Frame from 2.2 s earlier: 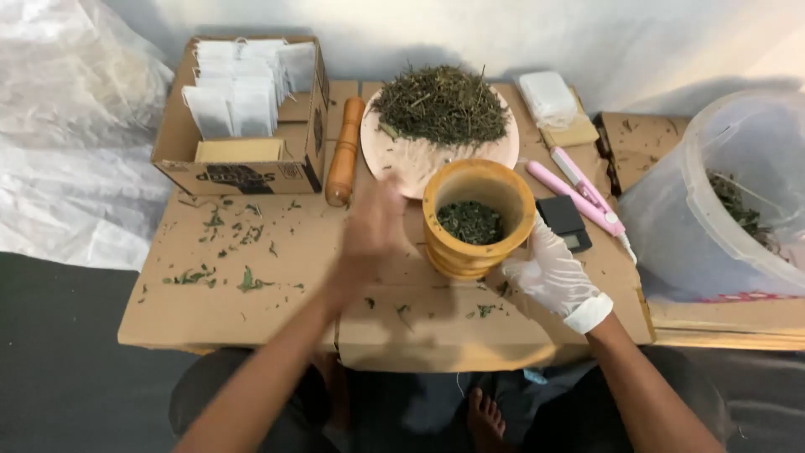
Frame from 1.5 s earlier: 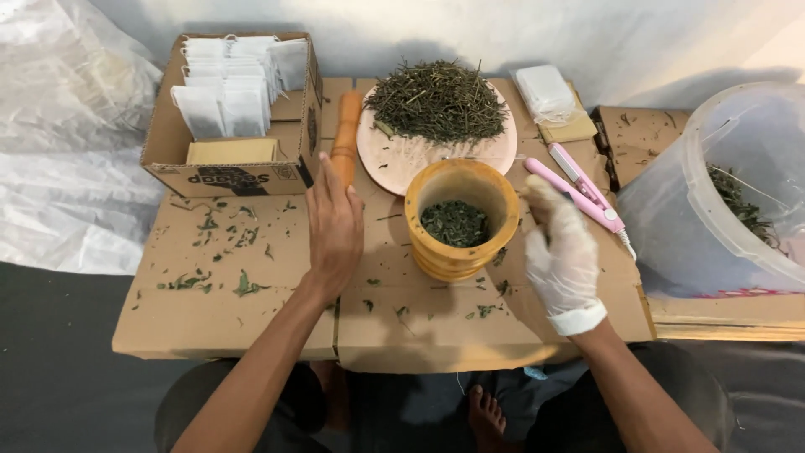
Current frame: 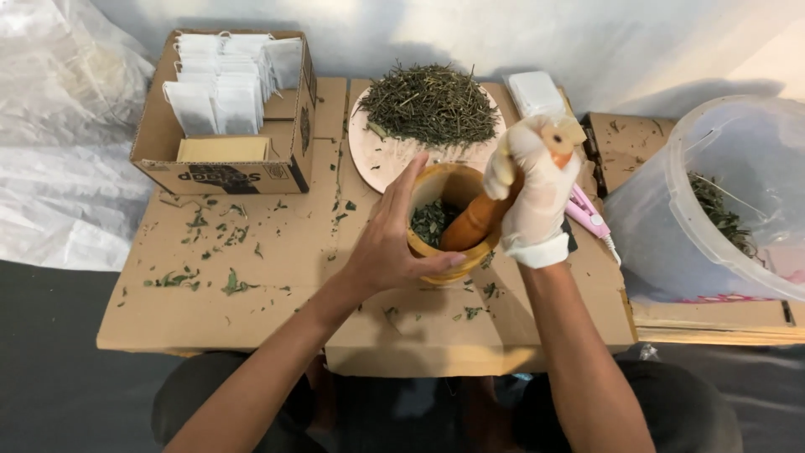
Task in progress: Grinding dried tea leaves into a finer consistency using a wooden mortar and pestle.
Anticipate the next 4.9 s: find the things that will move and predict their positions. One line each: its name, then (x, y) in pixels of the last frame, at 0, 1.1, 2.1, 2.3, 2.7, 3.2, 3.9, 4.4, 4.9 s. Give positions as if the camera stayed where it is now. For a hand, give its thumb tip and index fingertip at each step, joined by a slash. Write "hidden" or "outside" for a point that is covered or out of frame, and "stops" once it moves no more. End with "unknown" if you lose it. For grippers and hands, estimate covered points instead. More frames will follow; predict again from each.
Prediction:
wooden pestle: (506, 191) (471, 182) (483, 188) (480, 174) (472, 177) (474, 179) (476, 180) (483, 178) (476, 183)
right hand: (507, 136)/(511, 146) (460, 117)/(466, 126) (467, 127)/(455, 158) (473, 101)/(462, 126) (450, 110)/(447, 133) (483, 85)/(467, 131) (482, 97)/(472, 138) (452, 113)/(456, 136) (461, 99)/(452, 139)

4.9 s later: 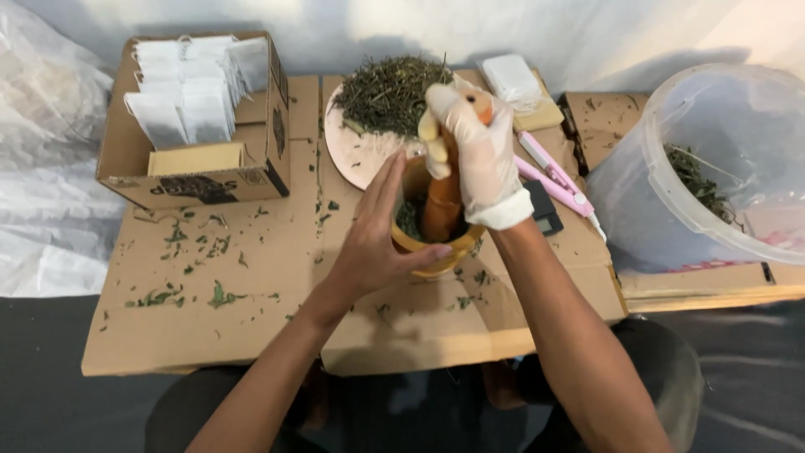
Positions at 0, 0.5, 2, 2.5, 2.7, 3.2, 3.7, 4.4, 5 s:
left hand: (457, 259)/(406, 154) (457, 255)/(406, 154) (455, 264)/(429, 149) (450, 264)/(425, 158) (452, 266)/(427, 156) (453, 268)/(428, 160) (454, 268)/(435, 168) (455, 269)/(427, 161) (452, 267)/(422, 157)
right hand: (430, 92)/(425, 133) (418, 98)/(419, 131) (436, 118)/(439, 140) (428, 118)/(426, 120) (432, 127)/(432, 140) (441, 137)/(440, 145) (414, 130)/(417, 150) (408, 121)/(412, 130) (429, 106)/(427, 117)

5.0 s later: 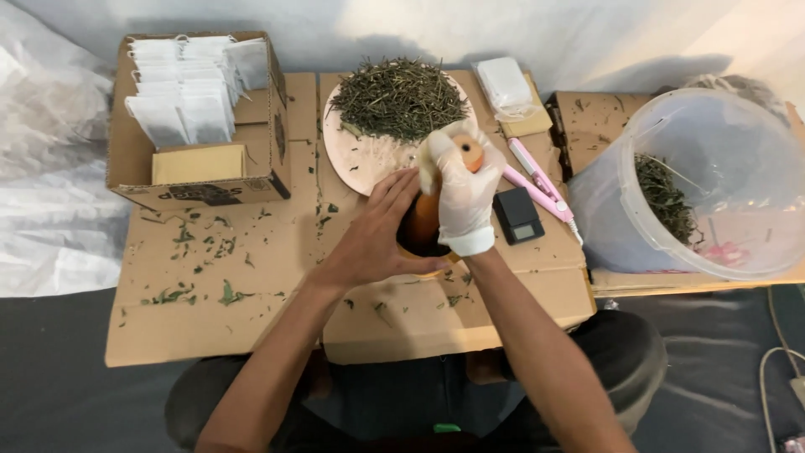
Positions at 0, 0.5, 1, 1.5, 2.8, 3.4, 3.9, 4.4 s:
wooden pestle: (440, 199) (434, 194) (459, 199) (446, 200) (448, 202) (468, 219) (447, 221) (449, 207)
right hand: (429, 139)/(427, 150) (425, 135)/(423, 146) (440, 145)/(433, 160) (413, 157)/(417, 171) (439, 151)/(435, 166) (455, 178)/(453, 193) (435, 185)/(436, 191) (440, 145)/(433, 164)

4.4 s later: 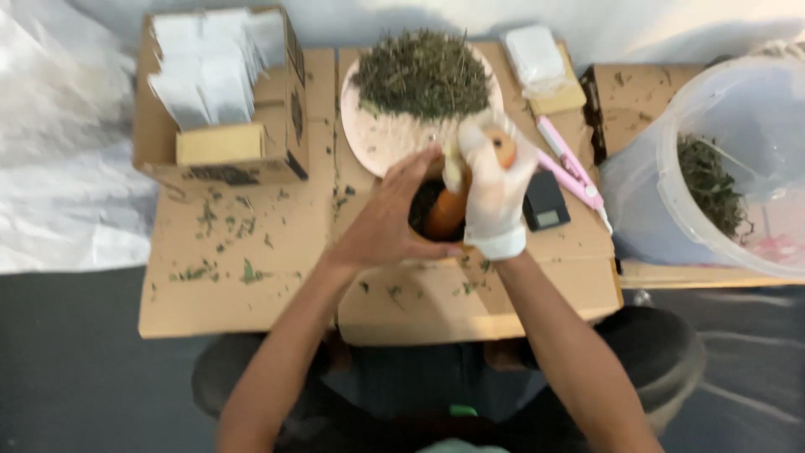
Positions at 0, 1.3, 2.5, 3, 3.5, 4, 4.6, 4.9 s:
wooden pestle: (464, 191) (442, 196) (459, 196) (462, 204) (460, 193) (465, 181) (465, 194) (463, 201)
right hand: (456, 125)/(448, 145) (414, 132)/(427, 143) (445, 135)/(445, 167) (440, 155)/(440, 178) (443, 138)/(437, 177) (448, 120)/(443, 143) (446, 148)/(444, 167) (451, 149)/(446, 169)

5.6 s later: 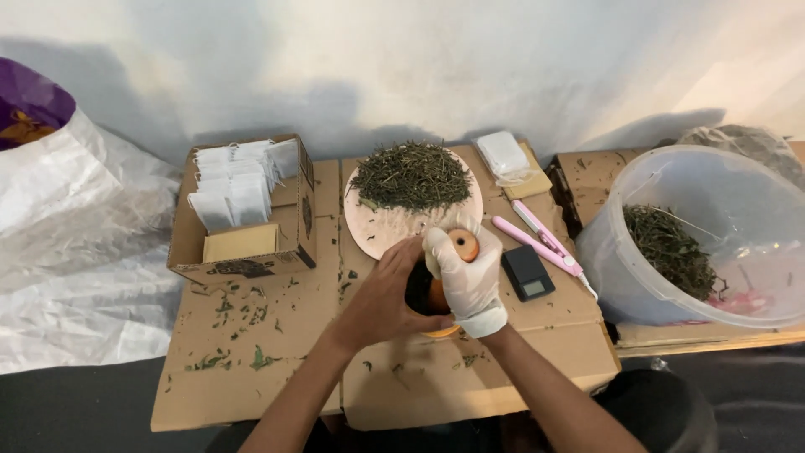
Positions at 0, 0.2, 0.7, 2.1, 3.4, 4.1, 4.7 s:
wooden pestle: (448, 273) (456, 261) (451, 269) (470, 268) (447, 247) (440, 244) (439, 249)
right hand: (430, 231)/(432, 248) (431, 216)/(435, 226) (428, 227)/(429, 241) (453, 227)/(453, 239) (442, 195)/(436, 215) (426, 199)/(425, 218) (427, 197)/(426, 210)

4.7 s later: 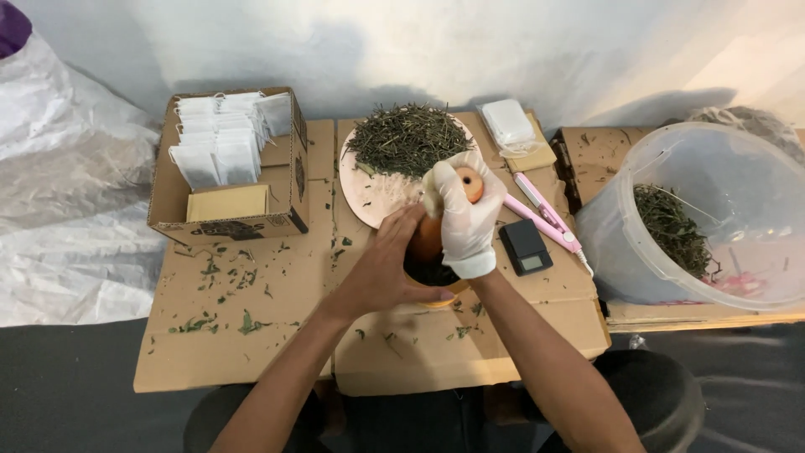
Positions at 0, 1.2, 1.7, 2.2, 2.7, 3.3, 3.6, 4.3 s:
wooden pestle: (443, 220) (456, 230) (453, 242) (451, 237) (440, 237) (468, 234) (461, 222) (482, 233)
right hand: (434, 164)/(432, 178) (446, 184)/(442, 201) (428, 206)/(431, 227) (427, 197)/(427, 214) (423, 196)/(421, 208) (464, 175)/(455, 200) (451, 171)/(454, 177) (484, 177)/(478, 193)

